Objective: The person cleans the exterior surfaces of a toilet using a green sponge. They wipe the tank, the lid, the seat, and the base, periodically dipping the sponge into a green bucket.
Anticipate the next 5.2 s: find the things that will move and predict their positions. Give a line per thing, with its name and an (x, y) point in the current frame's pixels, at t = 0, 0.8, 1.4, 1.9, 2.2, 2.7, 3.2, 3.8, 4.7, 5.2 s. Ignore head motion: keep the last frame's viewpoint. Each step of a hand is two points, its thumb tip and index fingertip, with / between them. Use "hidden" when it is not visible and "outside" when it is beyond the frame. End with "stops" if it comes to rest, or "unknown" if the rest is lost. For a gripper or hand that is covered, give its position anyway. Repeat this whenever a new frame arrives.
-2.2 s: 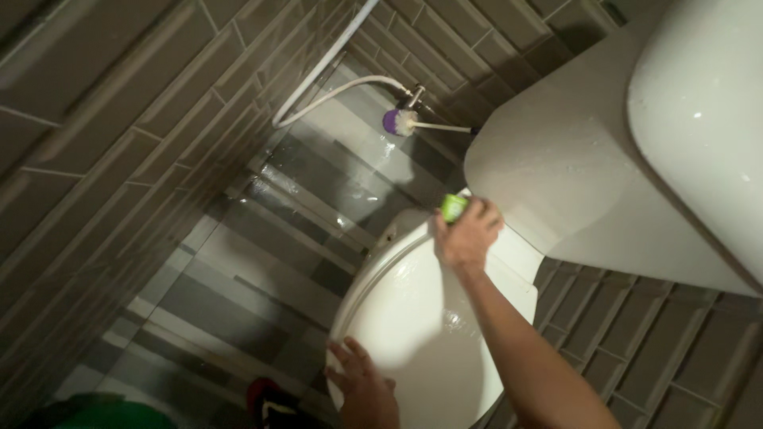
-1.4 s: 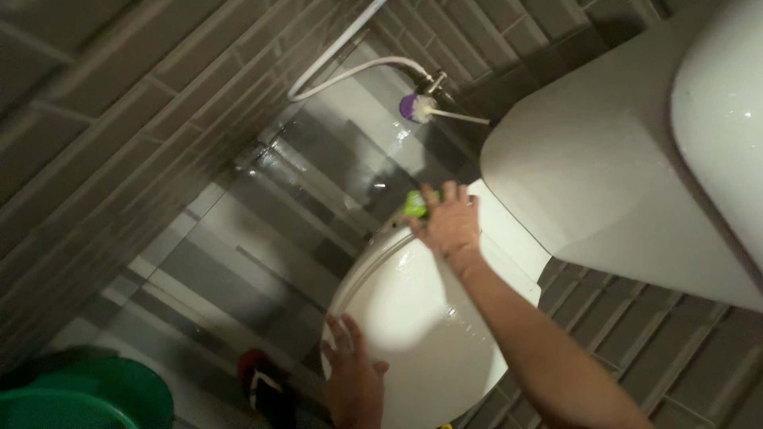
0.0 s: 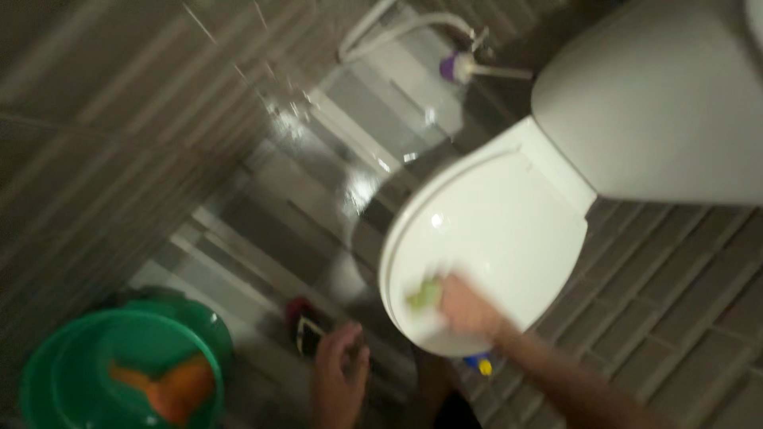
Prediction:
green scrubbing sponge: (424, 293) (483, 267) (585, 203) (596, 213) (595, 209) (587, 211) (577, 197) (482, 140) (505, 183) (578, 200)
left hand: (362, 349)/(354, 326) (427, 319)/(423, 297) (449, 320)/(446, 297) (463, 303)/(463, 277) (463, 306)/(462, 279) (454, 309)/(451, 284) (443, 313)/(437, 289) (425, 311)/(416, 290) (351, 348)/(341, 330) (422, 335)/(415, 310)
right hand: (428, 297)/(409, 286) (480, 280)/(492, 276) (574, 204)/(595, 193) (580, 223)/(605, 210) (585, 218)/(608, 212) (591, 230)/(604, 223) (567, 201)/(588, 192) (471, 157)/(480, 128) (504, 202)/(510, 183) (555, 215)/(583, 193)

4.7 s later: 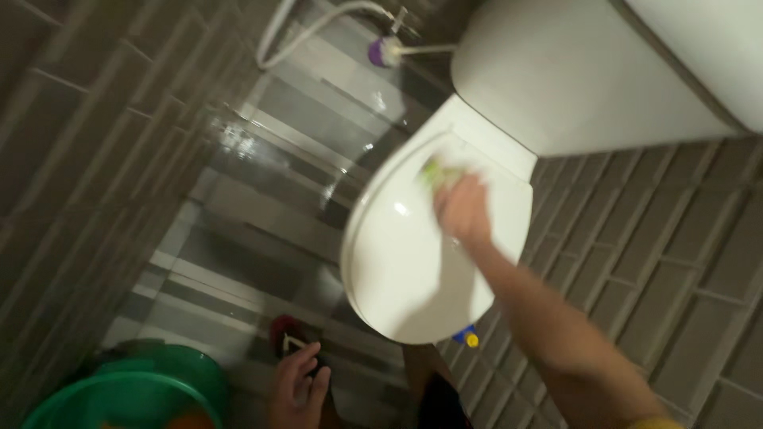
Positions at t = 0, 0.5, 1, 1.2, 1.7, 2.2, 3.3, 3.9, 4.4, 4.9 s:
green scrubbing sponge: (439, 174) (514, 172) (501, 214) (463, 266) (475, 172) (485, 203) (366, 319) (437, 290) (469, 246) outside
left hand: (325, 366)/(314, 351) (389, 339)/(379, 316) (439, 318)/(434, 284) (411, 340)/(402, 313) (373, 360)/(362, 334) (406, 357)/(397, 327) (392, 358)/(383, 326) (426, 329)/(423, 298) (437, 316)/(435, 284) (422, 254)/(413, 218)
right hand: (442, 191)/(443, 173) (497, 192)/(518, 165) (499, 227)/(515, 201) (459, 283)/(478, 255) (468, 185)/(477, 153) (489, 222)/(490, 192) (365, 326)/(351, 315) (442, 304)/(423, 283) (474, 257)/(460, 229) outside

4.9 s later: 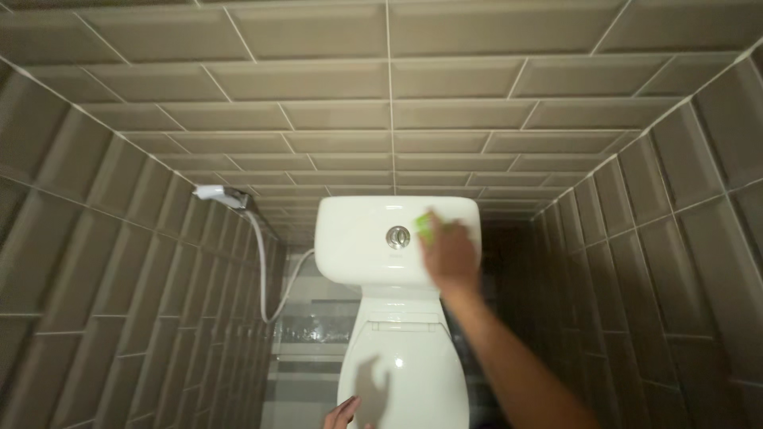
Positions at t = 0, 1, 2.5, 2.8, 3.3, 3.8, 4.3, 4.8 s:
green scrubbing sponge: (426, 226) (402, 290) (407, 302) (440, 293) (447, 304) (423, 307) (382, 305) (450, 302)
left hand: (373, 414)/(359, 389) (329, 416)/(329, 401) (404, 262)/(426, 241) (403, 258)/(424, 237) (385, 231)/(406, 226) (391, 238)/(403, 209) (392, 245)/(412, 219) (394, 246)/(410, 220)
right hand: (416, 237)/(429, 209) (398, 315)/(390, 305) (413, 298)/(417, 307) (444, 293)/(450, 300) (453, 298)/(462, 303) (430, 304)/(430, 310) (384, 299)/(387, 311) (459, 292)/(470, 299)

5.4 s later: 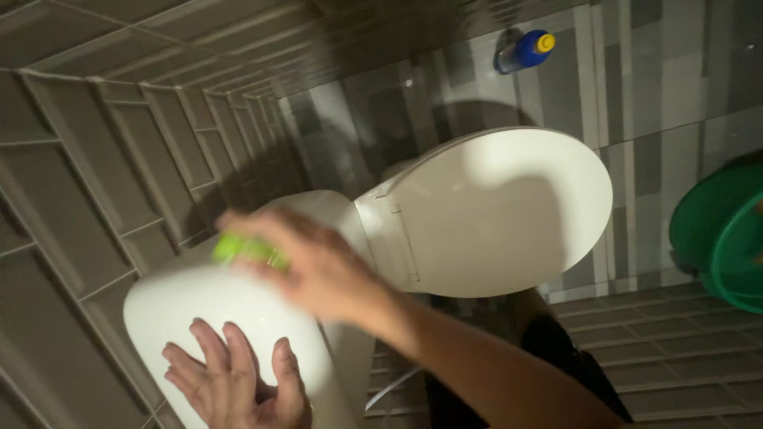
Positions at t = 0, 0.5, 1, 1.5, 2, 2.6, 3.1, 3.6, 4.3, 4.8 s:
green scrubbing sponge: (248, 250) (327, 187) (359, 242) (345, 206) (353, 270) (383, 286) (379, 249) (346, 194) (277, 202) (284, 193)
left hand: (285, 348)/(237, 331) (288, 347)/(239, 327) (276, 351)/(227, 342) (270, 349)/(223, 342) (268, 351)/(220, 341) (281, 340)/(236, 320) (259, 359)/(210, 347) (277, 360)/(227, 342) (296, 351)/(249, 334) (316, 352)/(262, 330)
right hand: (245, 274)/(235, 228) (321, 189)/(327, 174) (357, 249)/(365, 229) (341, 215)/(354, 192) (348, 279)/(360, 251) (374, 289)/(387, 274) (368, 251)/(387, 230) (341, 200)/(353, 187) (263, 212)/(263, 202) (273, 206)/(276, 190)

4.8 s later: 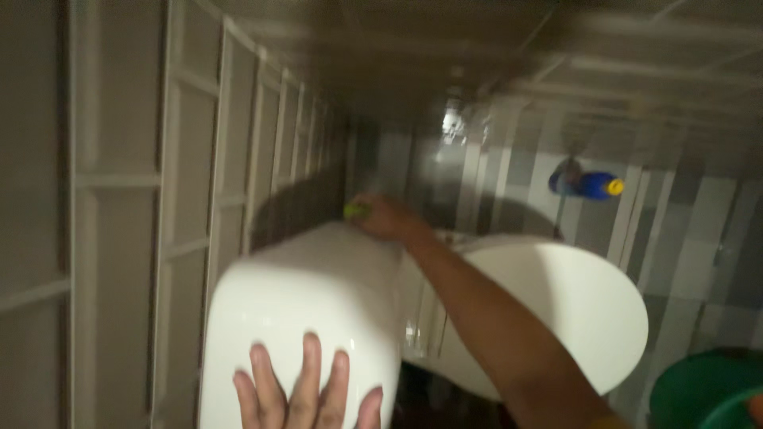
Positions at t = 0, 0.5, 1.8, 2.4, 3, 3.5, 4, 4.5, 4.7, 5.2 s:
green scrubbing sponge: (355, 211) (343, 207) (303, 302) outside outside (407, 308) (410, 255) (415, 242) (387, 337) (391, 337)
left hand: (370, 392)/(335, 347) (377, 383)/(342, 344) outside outside (280, 402)/(274, 363) (321, 323)/(322, 283) (314, 319)/(320, 284) (308, 318)/(304, 285) (294, 313)/(288, 283) (305, 320)/(304, 285)
right hand: (343, 219)/(346, 204) (334, 211)/(338, 204) (301, 328)/(297, 298) outside outside (403, 299)/(415, 297) (403, 251)/(418, 239) (412, 251)/(412, 237) (389, 313)/(396, 311) (387, 348)/(399, 323)

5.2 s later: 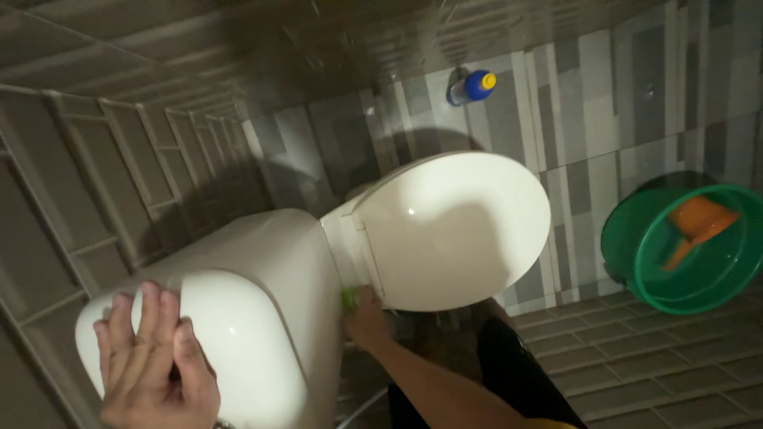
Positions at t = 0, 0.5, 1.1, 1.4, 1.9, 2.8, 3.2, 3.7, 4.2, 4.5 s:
green scrubbing sponge: (351, 299) (338, 268) (344, 267) (328, 235) (414, 237) (411, 100) (394, 308) (351, 238) (316, 181) (326, 202)
left hand: (183, 328)/(171, 299) (179, 321)/(170, 291) (187, 318)/(175, 292) (178, 315)/(166, 286) (199, 342)/(179, 313) (64, 217)/outside (303, 420)/(209, 409) (275, 366)/(190, 364) (275, 369)/(193, 359) (278, 363)/(201, 354)
right hand: (350, 310)/(353, 284) (357, 270)/(333, 240) (366, 279)/(343, 247) (340, 243)/(325, 205) (405, 253)/(410, 213) (424, 54)/(425, 21) (406, 340)/(376, 264) (348, 259)/(326, 222) (329, 208)/(308, 161) (345, 227)/(312, 195)

